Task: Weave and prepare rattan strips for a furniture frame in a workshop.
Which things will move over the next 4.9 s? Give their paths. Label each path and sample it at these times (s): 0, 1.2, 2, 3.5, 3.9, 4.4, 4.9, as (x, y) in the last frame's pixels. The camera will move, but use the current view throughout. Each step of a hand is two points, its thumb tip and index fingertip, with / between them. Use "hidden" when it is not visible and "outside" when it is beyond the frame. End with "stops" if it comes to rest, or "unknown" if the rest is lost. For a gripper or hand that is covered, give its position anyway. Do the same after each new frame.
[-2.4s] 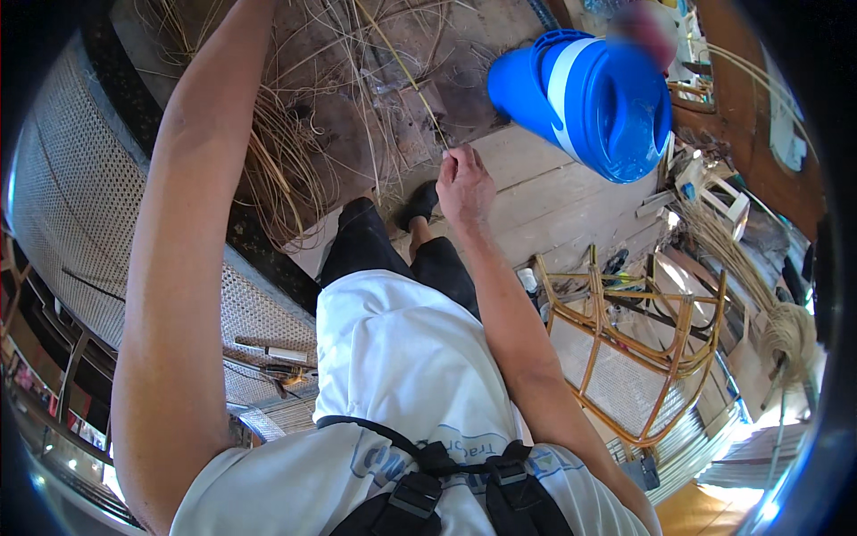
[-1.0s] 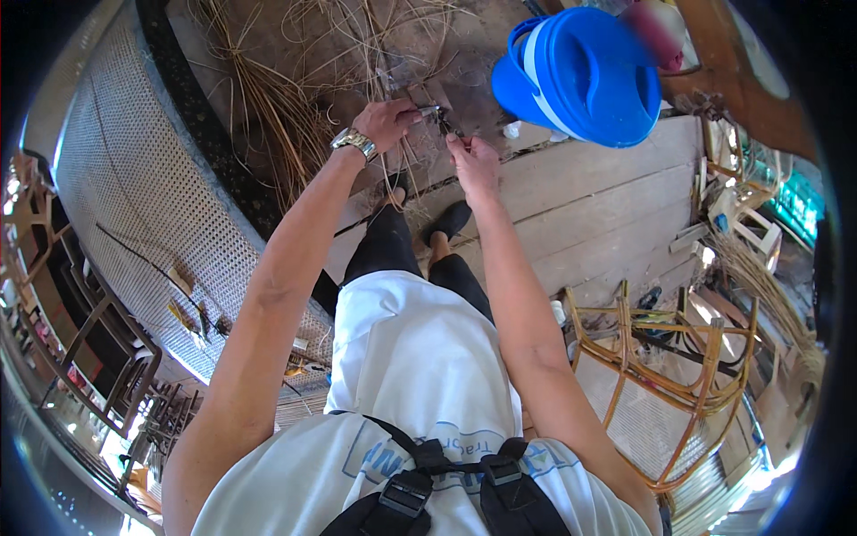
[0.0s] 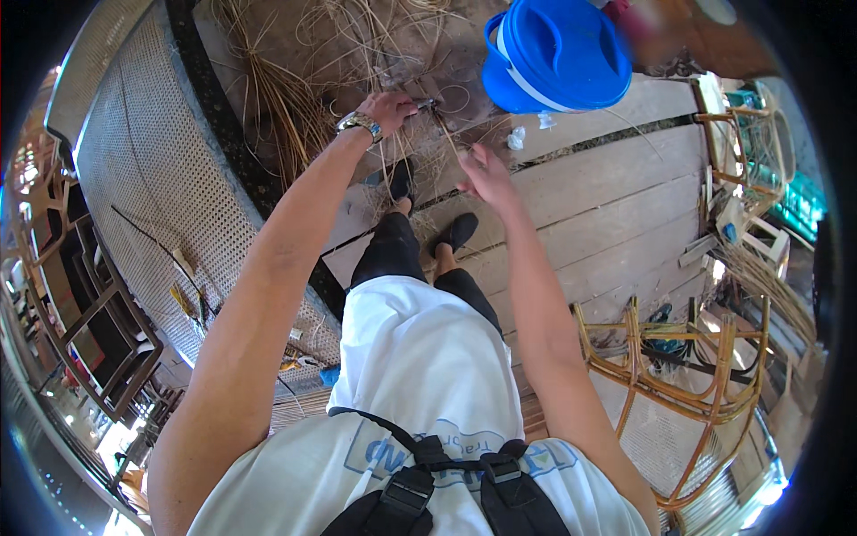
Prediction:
small steel knife: (422, 105) (422, 106) (409, 115) (422, 200) (349, 150) (256, 96) (420, 216)
long thin rattan strip: (441, 123) (453, 144) (484, 210) (473, 231) (441, 218) (445, 175) (460, 203)
left hand: (414, 110)/(409, 108) (415, 109)/(408, 111) (421, 128)/(405, 122) (443, 218)/(432, 208) (345, 179)/(330, 171) (246, 75)/(266, 66) (436, 223)/(439, 221)
right hand: (468, 160)/(471, 159) (501, 223)/(506, 225) (554, 285)/(549, 285) (590, 240)/(602, 234) (534, 264)/(534, 261) (490, 231)/(490, 231) (491, 251)/(491, 252)

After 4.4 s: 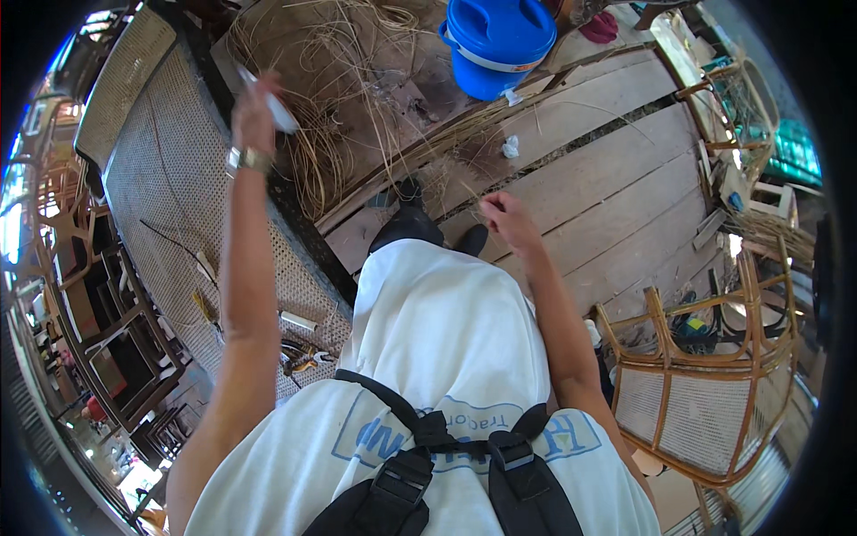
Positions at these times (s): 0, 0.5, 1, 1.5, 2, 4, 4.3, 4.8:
small steel knife: (272, 103) (417, 197) (434, 175) (445, 217) (373, 199) (198, 330) (222, 346) (237, 268)
long thin rattan strip: (435, 161) (453, 180) (480, 212) (494, 186) (403, 204) (198, 195) (207, 219) (179, 205)
left hand: (264, 85)/(278, 81) (432, 201)/(436, 201) (459, 185)/(456, 185) (430, 232)/(434, 223) (369, 212)/(368, 217) (198, 327)/(201, 330) (225, 349)/(226, 354) (174, 263)/(175, 256)
right hand: (484, 205)/(485, 207) (485, 218)/(487, 220) (490, 239)/(488, 242) (523, 177)/(518, 186) (382, 208)/(378, 208) (98, 90)/(88, 83) (284, 101)/(297, 88) (311, 136)/(327, 130)

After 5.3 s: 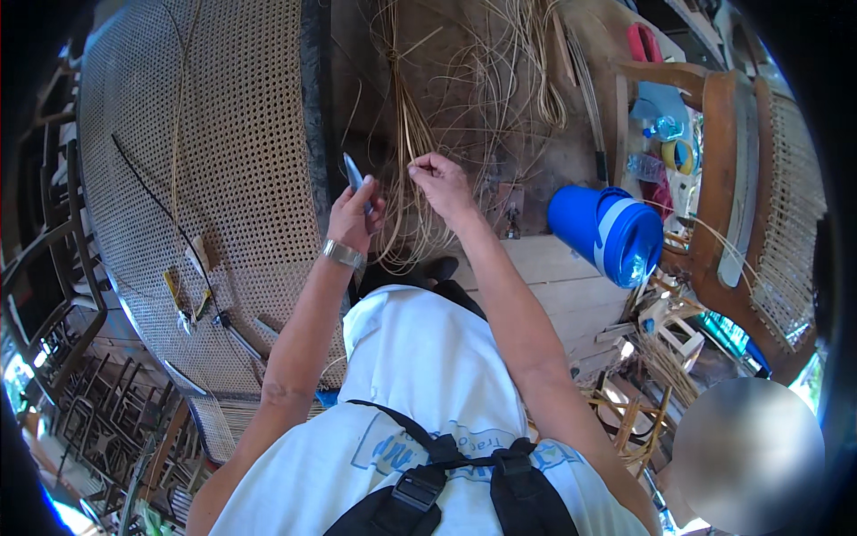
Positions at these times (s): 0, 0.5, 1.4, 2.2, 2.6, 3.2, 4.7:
small steel knife: (356, 180) (389, 118) (464, 281) (358, 299) (346, 309) (365, 295) hidden
long thin rattan strip: (406, 134) (428, 177) (461, 322) (513, 360) (514, 360) (515, 356) hidden
left hand: (371, 182)/(375, 186) (410, 137)/(383, 132) (470, 291)/(465, 286) (376, 309)/(366, 311) (365, 309)/(357, 309) (371, 313)/(366, 311) unknown
right hand: (411, 169)/(412, 169) (444, 219)/(440, 226) (470, 327)/(466, 324) (591, 388)/(592, 388) (586, 393)/(585, 392) (589, 390)/(589, 387) (605, 312)/(629, 296)

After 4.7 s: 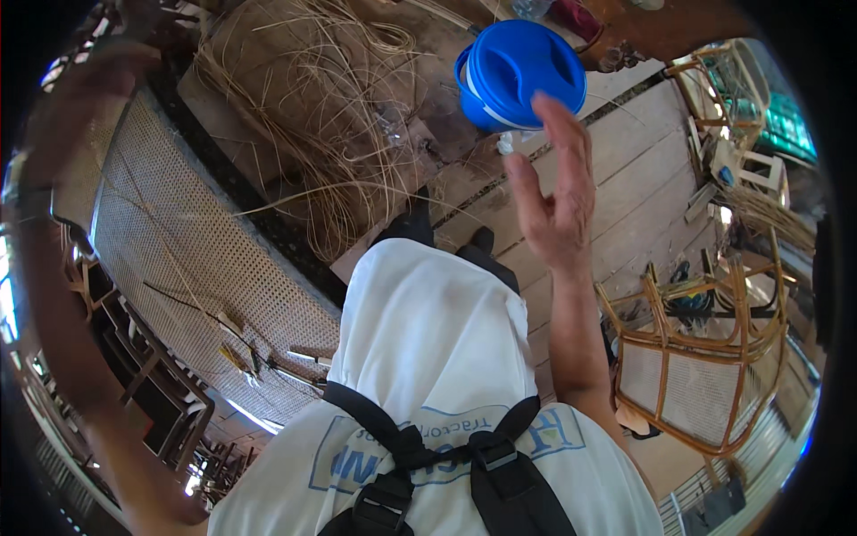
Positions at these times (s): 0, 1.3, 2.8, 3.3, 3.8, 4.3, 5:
small steel knife: hidden hidden (212, 142) (362, 103) (375, 96) (385, 116) (399, 148)
long thin rattan strip: hidden (373, 80) (406, 88) (407, 136) (416, 135) (406, 126) (401, 123)
right hand: (511, 166)/(531, 124) (448, 134)/(449, 140) (441, 159)/(440, 164) (442, 175)/(440, 176) (452, 173)/(453, 170) (447, 177)/(448, 170) (443, 182)/(445, 174)

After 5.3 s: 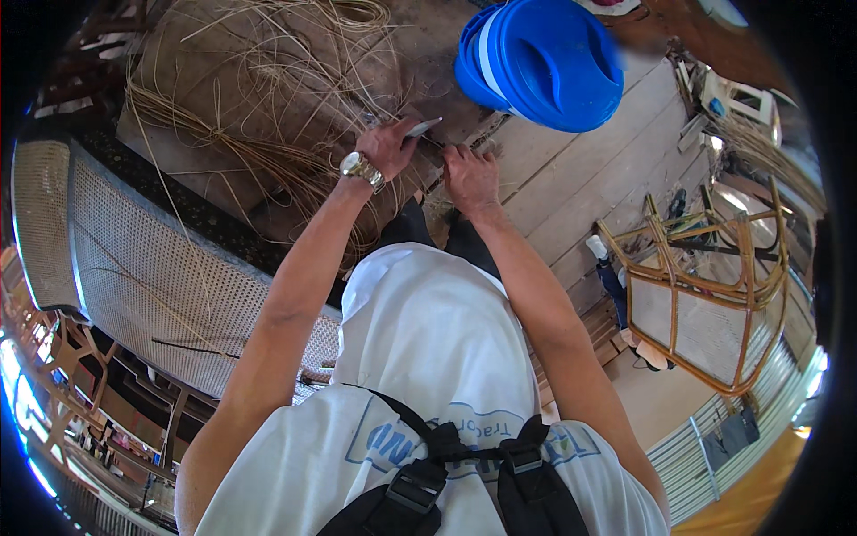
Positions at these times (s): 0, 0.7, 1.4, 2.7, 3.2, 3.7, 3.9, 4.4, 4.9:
small steel knife: (418, 130) (386, 134) (411, 137) (418, 133) (421, 134) (414, 129) stops
long thin rattan strip: (382, 107) (388, 114) (394, 117) (399, 116) (402, 112) (438, 146) (437, 141) (441, 147) (467, 160)
left hand: (417, 138)/(415, 121) (389, 143)/(382, 148) (405, 144)/(401, 141) (414, 137)/(410, 136) (415, 141)/(412, 139) (410, 137)/(404, 135) (405, 135)/(398, 135) (407, 135)/(396, 132) (409, 138)/(401, 137)
right hand: (451, 167)/(449, 155) (444, 159)/(446, 158) (437, 149)/(450, 154) (376, 110)/(384, 106) (376, 105)/(379, 98) (461, 160)/(463, 164) (466, 164)/(474, 168) (463, 165)/(465, 153) (517, 214)/(521, 214)

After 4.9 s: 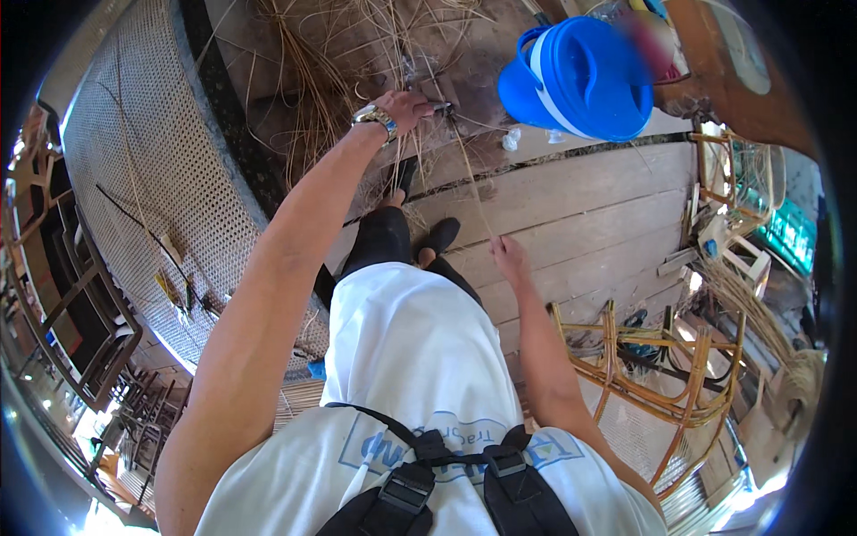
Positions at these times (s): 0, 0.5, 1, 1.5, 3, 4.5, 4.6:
small steel knife: (437, 106) (437, 105) (437, 108) (438, 109) (436, 108) (421, 104) (418, 107)
long thin rattan strip: (467, 167) (456, 134) (462, 143) (464, 155) (464, 159) (470, 207) (470, 207)
left hand: (431, 112)/(423, 111) (435, 113)/(429, 109) (431, 111)/(427, 111) (431, 110)/(426, 108) (432, 111)/(427, 109) (426, 118)/(414, 121) (429, 119)/(413, 127)
right hand: (490, 240)/(492, 244) (464, 153)/(473, 159) (466, 198)/(489, 179) (486, 214)/(488, 221) (483, 210)/(488, 223) (531, 431)/(531, 435) (528, 426)/(527, 431)

